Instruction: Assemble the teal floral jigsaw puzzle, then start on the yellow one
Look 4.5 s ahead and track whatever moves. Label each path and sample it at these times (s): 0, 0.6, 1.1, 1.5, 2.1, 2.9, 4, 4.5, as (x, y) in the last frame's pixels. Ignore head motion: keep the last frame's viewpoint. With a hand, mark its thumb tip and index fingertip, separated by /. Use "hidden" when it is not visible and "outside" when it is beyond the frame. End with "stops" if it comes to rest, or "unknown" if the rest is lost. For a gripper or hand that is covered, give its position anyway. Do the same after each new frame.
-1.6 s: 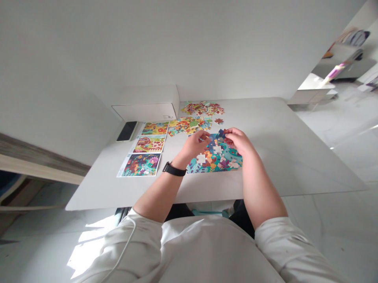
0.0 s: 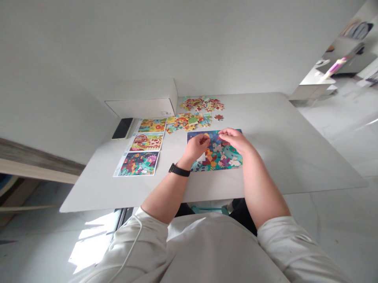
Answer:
dark blue puzzle piece: (216, 136) (217, 140) (213, 136) (214, 138) (216, 141) (216, 144) (218, 146) (219, 146)
left hand: (209, 141)/(209, 143) (210, 143)/(211, 142) (213, 144)/(213, 139) (212, 141)/(210, 138) (208, 143)/(210, 139) (213, 153)/(215, 146) (216, 155)/(218, 152) (217, 157)/(218, 151)
right hand: (217, 137)/(218, 136) (218, 145)/(220, 142) (215, 138)/(214, 135) (215, 138)/(216, 135) (218, 142)/(219, 141) (220, 145)/(218, 144) (221, 147)/(221, 145) (220, 144)/(221, 144)

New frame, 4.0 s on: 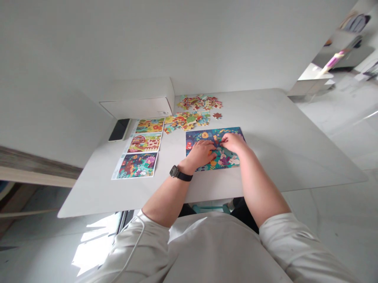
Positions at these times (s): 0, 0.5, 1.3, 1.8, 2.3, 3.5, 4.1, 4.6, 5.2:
reddish-brown puzzle piece: (217, 116) (217, 116) (217, 116) (217, 116) (218, 116) (220, 118) (207, 140) (201, 147) (202, 149)
left hand: (215, 154)/(217, 151) (217, 156)/(218, 150) (215, 154)/(217, 151) (184, 122)/(187, 129) (172, 123)/(174, 128) (173, 121)/(176, 128) (187, 124)/(183, 125) (200, 145)/(195, 145) (203, 148)/(199, 147)
right hand: (220, 145)/(220, 144) (219, 142)/(221, 143) (218, 147)/(220, 143) (221, 122)/(222, 120) (216, 121)/(218, 117) (215, 119)/(217, 118) (209, 136)/(212, 136) (203, 144)/(207, 144) (202, 145)/(205, 146)

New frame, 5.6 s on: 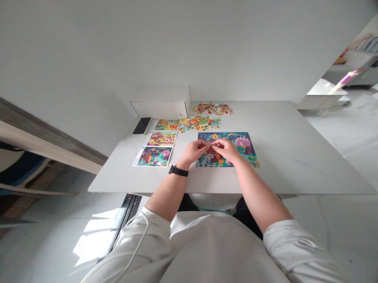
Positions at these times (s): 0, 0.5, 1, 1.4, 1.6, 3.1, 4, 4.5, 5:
teal floral jigsaw puzzle: (226, 149) (226, 149) (226, 149) (226, 149) (226, 149) (225, 150) (252, 144) (265, 129) (259, 115)
left hand: (212, 147)/(207, 149) (206, 151)/(205, 151) (206, 152)/(205, 151) (205, 152)/(206, 149) (205, 152)/(205, 149) (201, 145)/(201, 138) (220, 159)/(221, 147) (242, 146)/(244, 139) (240, 132)/(242, 127)
right hand: (211, 147)/(212, 147) (211, 152)/(211, 151) (211, 154)/(212, 152) (212, 155)/(211, 153) (214, 154)/(212, 152) (205, 156)/(210, 144) (237, 150)/(239, 139) (249, 135)/(251, 127) (247, 122)/(247, 116)

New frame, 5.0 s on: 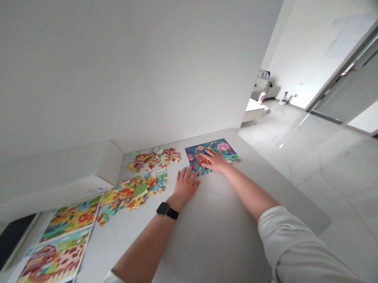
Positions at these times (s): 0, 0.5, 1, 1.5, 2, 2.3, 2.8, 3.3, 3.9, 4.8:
pile of yellow puzzle pieces: (133, 193) (133, 193) (133, 193) (133, 193) (128, 198) (133, 197) (148, 193) (155, 192) stops
green puzzle piece: (141, 189) (141, 189) (141, 189) (142, 191) (143, 192) (150, 192) (166, 194) (176, 191) (183, 193) (179, 184)
left hand: (197, 181)/(198, 172) (196, 178)/(196, 169) (200, 179)/(199, 167) (163, 192)/(163, 179) (116, 218)/(119, 195) (117, 216)/(127, 199) (142, 196)/(141, 183) (162, 191)/(161, 178) (140, 206)/(129, 195) (155, 205)/(145, 192)
right hand: (202, 164)/(201, 155) (200, 159)/(200, 151) (206, 158)/(207, 154) (192, 178)/(190, 171) (148, 201)/(144, 181) (157, 198)/(151, 185) (172, 199)/(167, 182) (179, 197)/(173, 183) (183, 201)/(180, 183) (181, 188)/(175, 178)

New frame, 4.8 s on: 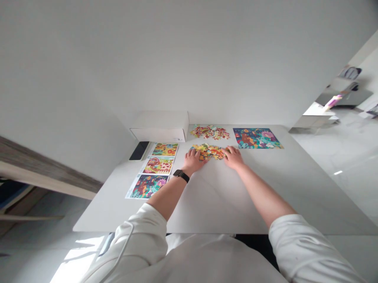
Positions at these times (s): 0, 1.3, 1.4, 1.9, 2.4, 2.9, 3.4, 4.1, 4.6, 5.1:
green puzzle piece: (226, 153) (228, 149) (229, 149) (229, 149) (212, 161) (214, 163) (216, 162) (218, 163) (224, 162) (232, 165)
left hand: (206, 160)/(201, 150) (205, 157)/(201, 149) (205, 156)/(202, 149) (205, 165)/(205, 162) (212, 162)/(207, 162) (216, 165)/(210, 165) (217, 167)/(212, 169) (216, 165)/(212, 167) (218, 168)/(212, 171) (215, 165)/(211, 167)
right hand: (224, 157)/(221, 149) (225, 158)/(227, 148) (228, 155)/(232, 146) (228, 152)/(233, 146) (214, 166)/(215, 155) (219, 162)/(220, 164) (222, 160)/(223, 163) (220, 161)/(221, 163) (225, 159)/(228, 156) (235, 161)/(235, 156)

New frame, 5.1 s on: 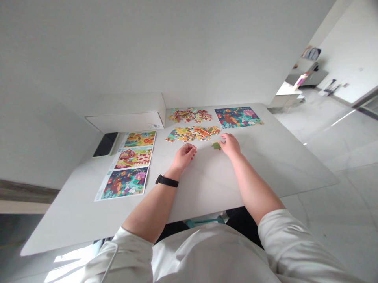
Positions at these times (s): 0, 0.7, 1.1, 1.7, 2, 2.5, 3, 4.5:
orange and green puzzle piece: hidden hidden hidden hidden hidden hidden (214, 133) (200, 144)
left hand: (199, 147)/(195, 150) (200, 147)/(196, 152) (196, 144)/(191, 158) (198, 145)/(196, 155) (198, 146)/(196, 155) (197, 149)/(197, 148) (199, 147)/(198, 148) (197, 146)/(195, 151)
right hand: (219, 142)/(218, 137) (216, 148)/(213, 145) (219, 138)/(217, 135) (215, 147)/(213, 144) (215, 145)/(214, 142) (216, 145)/(217, 140) (211, 136)/(214, 129) (203, 144)/(205, 146)

